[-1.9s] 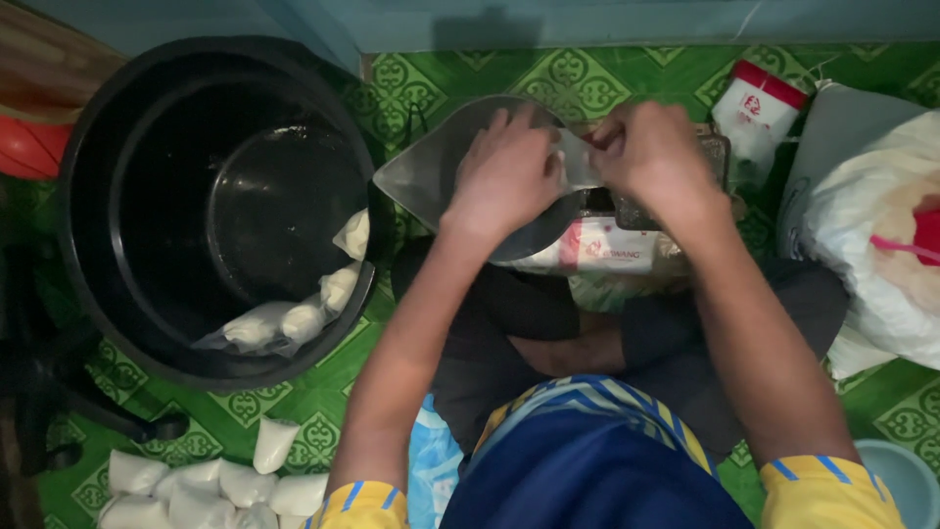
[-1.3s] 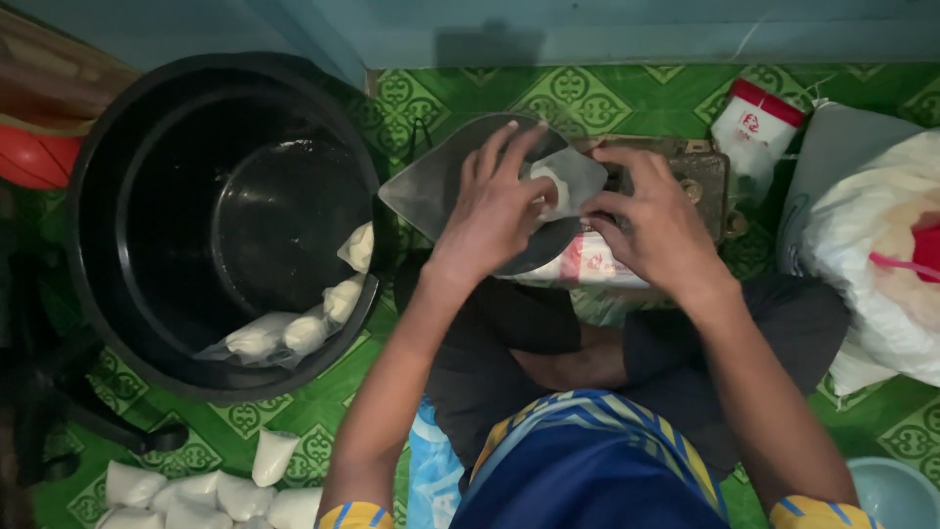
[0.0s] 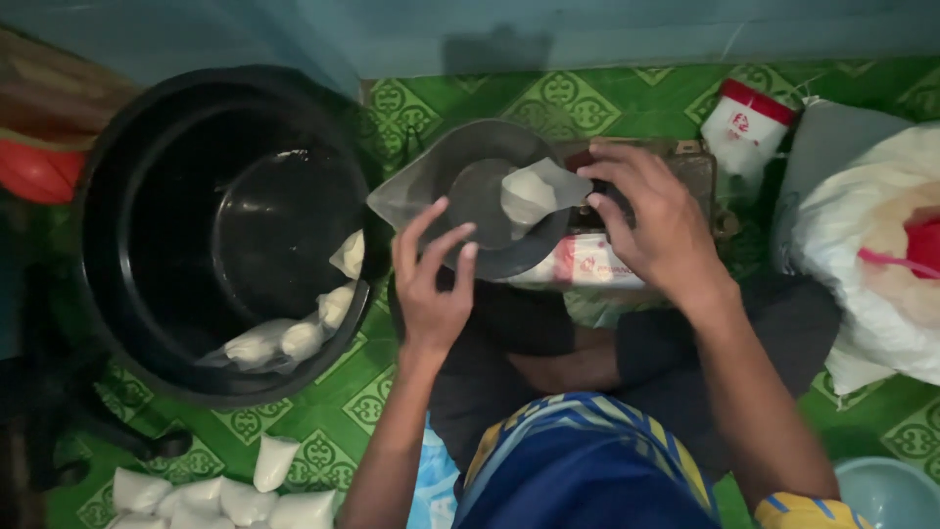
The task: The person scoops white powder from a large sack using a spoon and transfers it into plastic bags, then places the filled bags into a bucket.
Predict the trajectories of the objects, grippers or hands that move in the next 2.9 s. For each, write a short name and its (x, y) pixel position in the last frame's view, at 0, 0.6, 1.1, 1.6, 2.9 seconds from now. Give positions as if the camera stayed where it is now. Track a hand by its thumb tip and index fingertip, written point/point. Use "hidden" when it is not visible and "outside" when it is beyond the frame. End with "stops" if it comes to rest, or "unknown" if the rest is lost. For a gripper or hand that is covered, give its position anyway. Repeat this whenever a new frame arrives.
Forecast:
pink plastic spoon: (899, 263) (899, 263) (865, 245) (900, 261) (887, 272)
clear plastic bag of white powder: (539, 193) (514, 174) stops
left hand: (474, 244)/(475, 227) (451, 351)/(411, 316) (435, 343)/(400, 310) (434, 347)/(403, 313) (429, 347)/(395, 315)
right hand: (591, 196)/(583, 175) (874, 207)/(887, 188) outside/(926, 274) outside outside

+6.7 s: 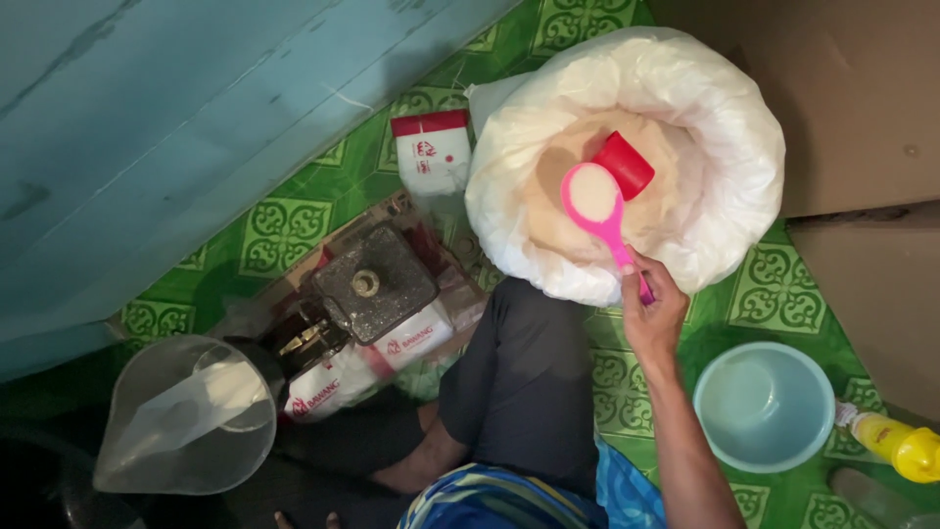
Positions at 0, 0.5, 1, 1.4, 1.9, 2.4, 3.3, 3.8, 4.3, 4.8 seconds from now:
pink plastic spoon: (605, 225) (604, 227) (595, 234) (470, 297) (280, 389) (264, 365) (191, 420) (223, 391) (217, 401) (214, 401)
clear plastic bag of white powder: (209, 400) (209, 400) (209, 400) (209, 400) (209, 400) (224, 400) stops
right hand: (628, 273)/(627, 254) (628, 273)/(624, 252) (628, 286)/(629, 257) (521, 343)/(519, 298) (331, 404)/(307, 368) (303, 378)/(288, 342) (212, 424)/(205, 388) (248, 401)/(240, 359) (240, 409)/(228, 373) (240, 411)/(218, 377)

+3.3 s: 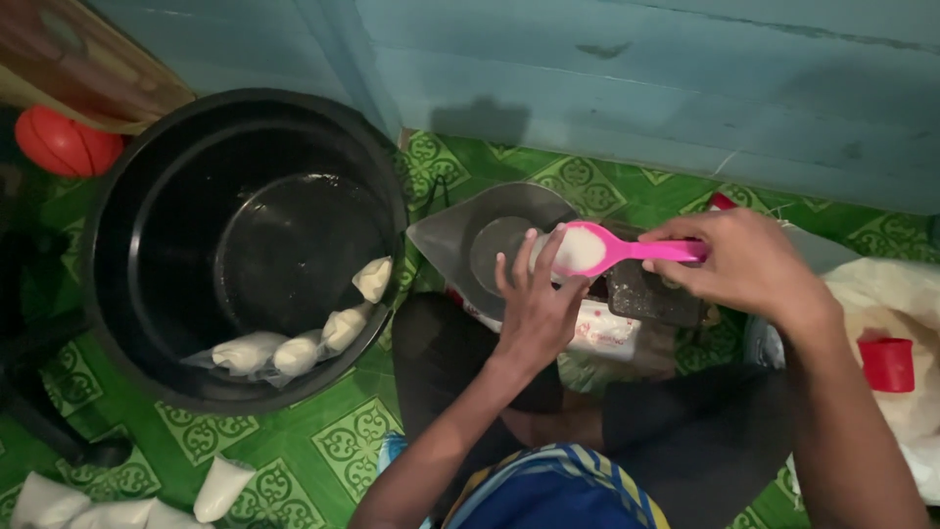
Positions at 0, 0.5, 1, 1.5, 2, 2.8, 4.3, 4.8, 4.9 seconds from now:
pink plastic spoon: (621, 250) (634, 251) (631, 254) (630, 251) (636, 255) (642, 255) stops
left hand: (586, 289)/(583, 281) (555, 302)/(555, 275) (444, 314)/(421, 302) (449, 288)/(435, 298) stops
right hand: (663, 268)/(659, 241) (676, 274)/(676, 244) (676, 276)/(675, 246) (673, 276)/(669, 242) (681, 286)/(685, 252) (689, 289)/(696, 247) stops

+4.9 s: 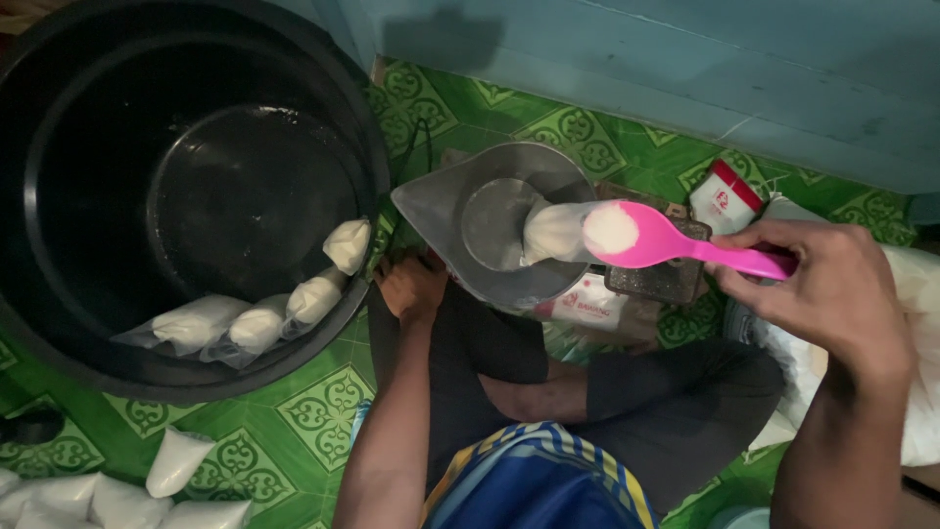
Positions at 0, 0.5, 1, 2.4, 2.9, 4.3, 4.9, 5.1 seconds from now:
pink plastic spoon: (677, 244) (681, 245) (681, 245) (693, 247) stops
right hand: (732, 288)/(735, 240) (734, 285)/(740, 245) (735, 287)/(737, 243) (744, 292)/(749, 246) (753, 290)/(761, 249) (751, 286)/(761, 250) (741, 285)/(751, 246) (748, 281)/(752, 242)

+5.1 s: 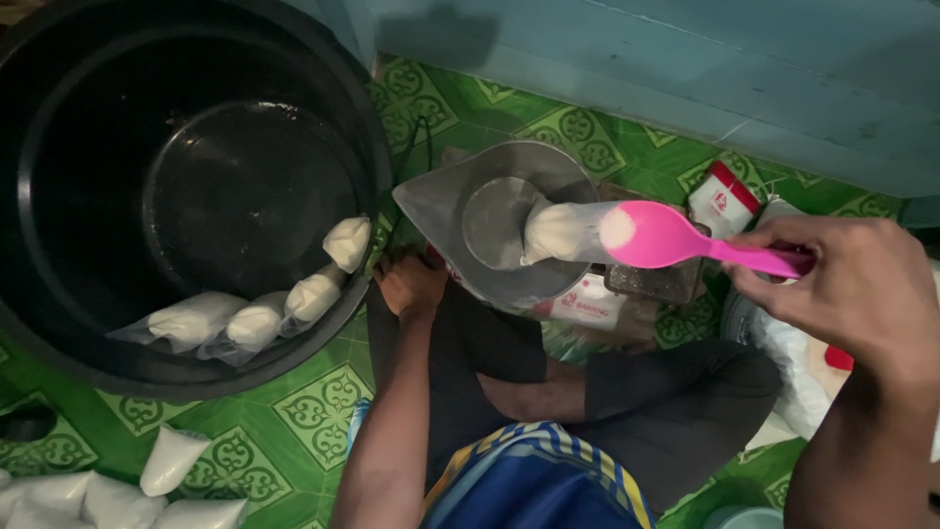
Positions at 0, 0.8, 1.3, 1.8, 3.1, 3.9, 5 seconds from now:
pink plastic spoon: (696, 244) (652, 234) (691, 248) (744, 267) (850, 365) (820, 336) (827, 364)
left hand: (439, 253)/(417, 270) (434, 244)/(416, 262) (432, 249)/(415, 266) (428, 248)/(401, 263) (401, 270)/(377, 242) (385, 272)/(368, 247) (384, 266)/(360, 239)
right hand: (751, 281)/(755, 242) (720, 298)/(710, 273) (722, 293)/(733, 264) (762, 321)/(764, 313) (854, 398)/(845, 405) (825, 365)/(812, 368) (827, 406)/(800, 408)

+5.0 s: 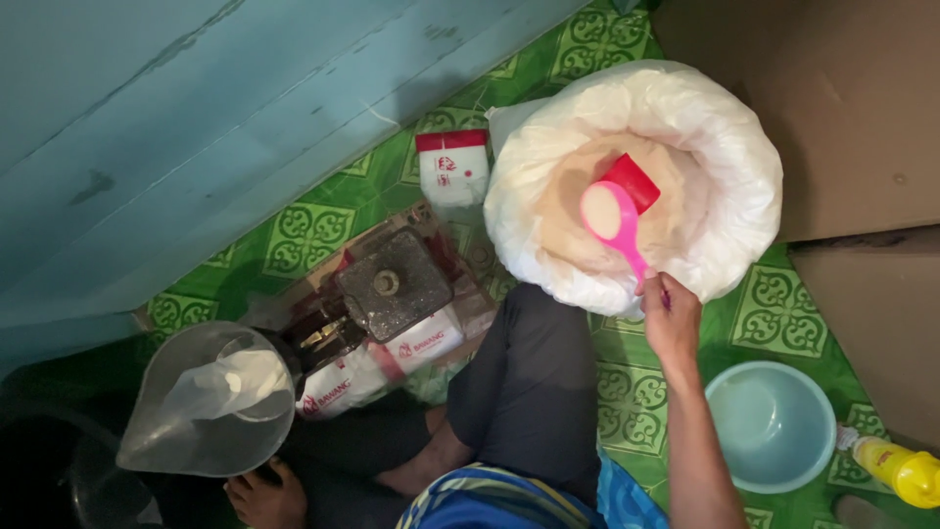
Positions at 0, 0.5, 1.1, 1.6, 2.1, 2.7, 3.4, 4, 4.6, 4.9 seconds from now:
pink plastic spoon: (623, 240) (624, 237) (626, 234) (501, 297) (367, 349) (315, 343) (271, 378) (273, 372) (280, 369) (285, 368)
clear plastic bag of white powder: (232, 384) (232, 384) (232, 384) (232, 384) (232, 384) (243, 397) (242, 408) (243, 411) stops
left hand: (273, 462)/(236, 463) (274, 456)/(238, 458) (284, 448)/(248, 449) (306, 473)/(275, 472) (226, 500)/(226, 491) (245, 437)/(228, 417) (255, 452)/(242, 440) (258, 450)/(245, 439) (229, 492)/(215, 482) (296, 495)/(293, 490)
right hand: (650, 278)/(637, 296) (650, 276)/(637, 295) (659, 281)/(651, 294) (542, 331)/(553, 317) (404, 364)/(408, 334) (350, 352)/(345, 320) (300, 378)/(287, 348) (294, 377)/(293, 333) (300, 374)/(303, 336) (305, 373)/(311, 337)

